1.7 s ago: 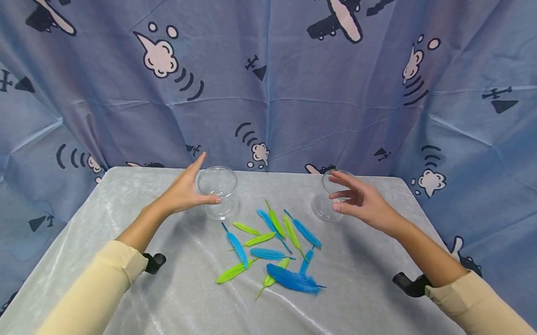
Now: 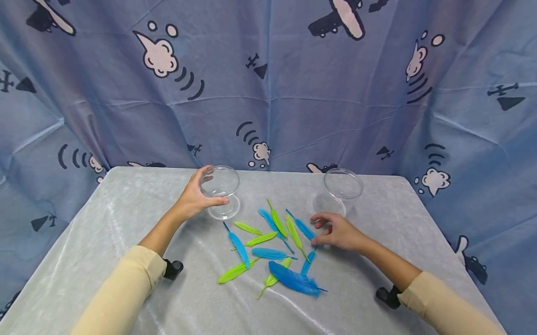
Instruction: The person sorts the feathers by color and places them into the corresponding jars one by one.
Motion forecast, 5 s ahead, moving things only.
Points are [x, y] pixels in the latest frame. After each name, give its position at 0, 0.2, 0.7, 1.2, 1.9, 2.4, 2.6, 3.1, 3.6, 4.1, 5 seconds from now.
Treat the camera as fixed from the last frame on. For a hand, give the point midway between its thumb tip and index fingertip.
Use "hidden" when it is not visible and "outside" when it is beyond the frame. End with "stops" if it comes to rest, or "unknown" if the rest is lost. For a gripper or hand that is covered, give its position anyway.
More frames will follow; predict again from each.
slim blue feather: [305, 229] [305, 229] [305, 227] [304, 222] [312, 204] [312, 194] [307, 192] [285, 192] [269, 175] [255, 162] [234, 181]
right hand: [320, 231] [320, 232] [321, 230] [325, 224] [334, 206] [336, 193] [331, 190] [311, 184] [298, 164] [283, 150] [252, 168]

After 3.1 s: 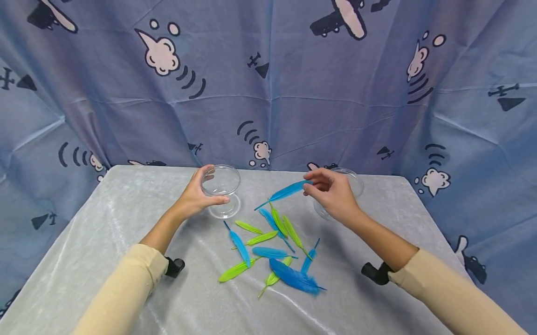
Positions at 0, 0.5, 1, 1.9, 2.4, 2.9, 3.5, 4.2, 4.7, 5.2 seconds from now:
slim blue feather: [286, 192] [270, 174] [256, 161] [235, 180] [229, 187] stops
right hand: [313, 183] [299, 164] [284, 150] [254, 167] [243, 176] [254, 177] [305, 215] [322, 236] stops

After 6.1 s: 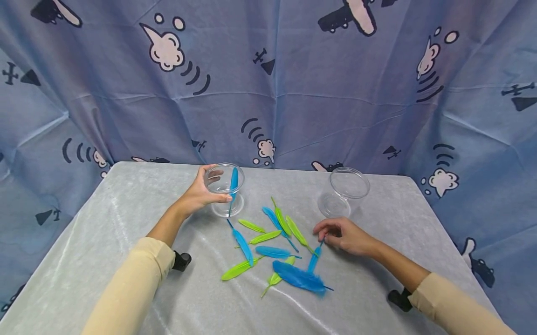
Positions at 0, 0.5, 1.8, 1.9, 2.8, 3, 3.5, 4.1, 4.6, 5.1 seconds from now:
small light blue feather: [315, 259] [319, 255] [308, 215] [305, 207] [267, 172] [259, 168] [240, 172] [232, 183] [232, 187] hidden
right hand: [327, 236] [333, 228] [334, 197] [333, 192] [297, 158] [288, 154] [268, 156] [254, 166] [260, 181] [283, 220]

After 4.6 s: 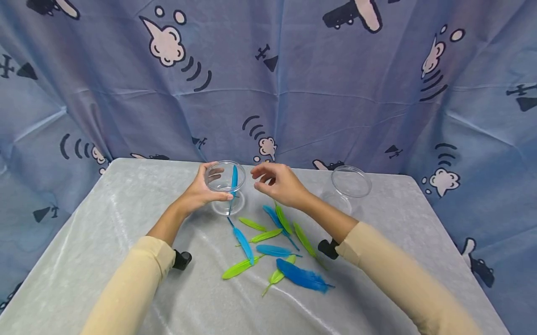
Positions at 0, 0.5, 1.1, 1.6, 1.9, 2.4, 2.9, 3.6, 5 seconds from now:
large fluffy dark blue feather: [302, 276] [302, 276] [302, 276] [302, 278] [304, 278] [300, 266] [300, 244] [294, 217] [262, 154]
right hand: [262, 180] [285, 219] [284, 248] [283, 257] [285, 257] [290, 237] [297, 214] [302, 188] [290, 134]

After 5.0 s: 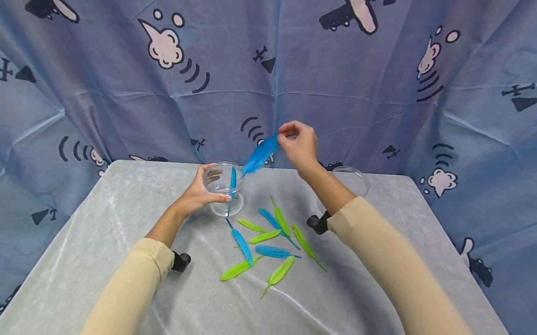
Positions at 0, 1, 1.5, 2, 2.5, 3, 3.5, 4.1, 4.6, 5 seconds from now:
large fluffy dark blue feather: [260, 154] [231, 181] [216, 183] stops
slim blue feather: [274, 251] [274, 251] [274, 251] [274, 251] [274, 251] [274, 251] [276, 254] [275, 242] [272, 208] [270, 187]
right hand: [288, 135] [243, 162] [242, 172] [264, 196] [265, 235] [266, 244] [265, 247] [270, 225] [281, 191] [284, 170]

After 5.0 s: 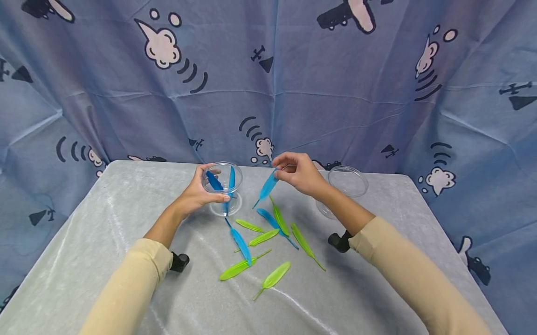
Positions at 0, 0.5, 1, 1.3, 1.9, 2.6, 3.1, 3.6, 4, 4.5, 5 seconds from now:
slim blue feather: [268, 187] [256, 165] [243, 166] [236, 177] [229, 189] [232, 198] stops
slim blue feather: [271, 221] [271, 221] [271, 221] [271, 221] [271, 221] [271, 221] [271, 221] [270, 223] [271, 222] [269, 221] [269, 206]
right hand: [282, 170] [275, 150] [261, 149] [250, 160] [239, 177] [265, 194] [270, 204] [270, 210] [270, 212] [269, 209] [270, 190]

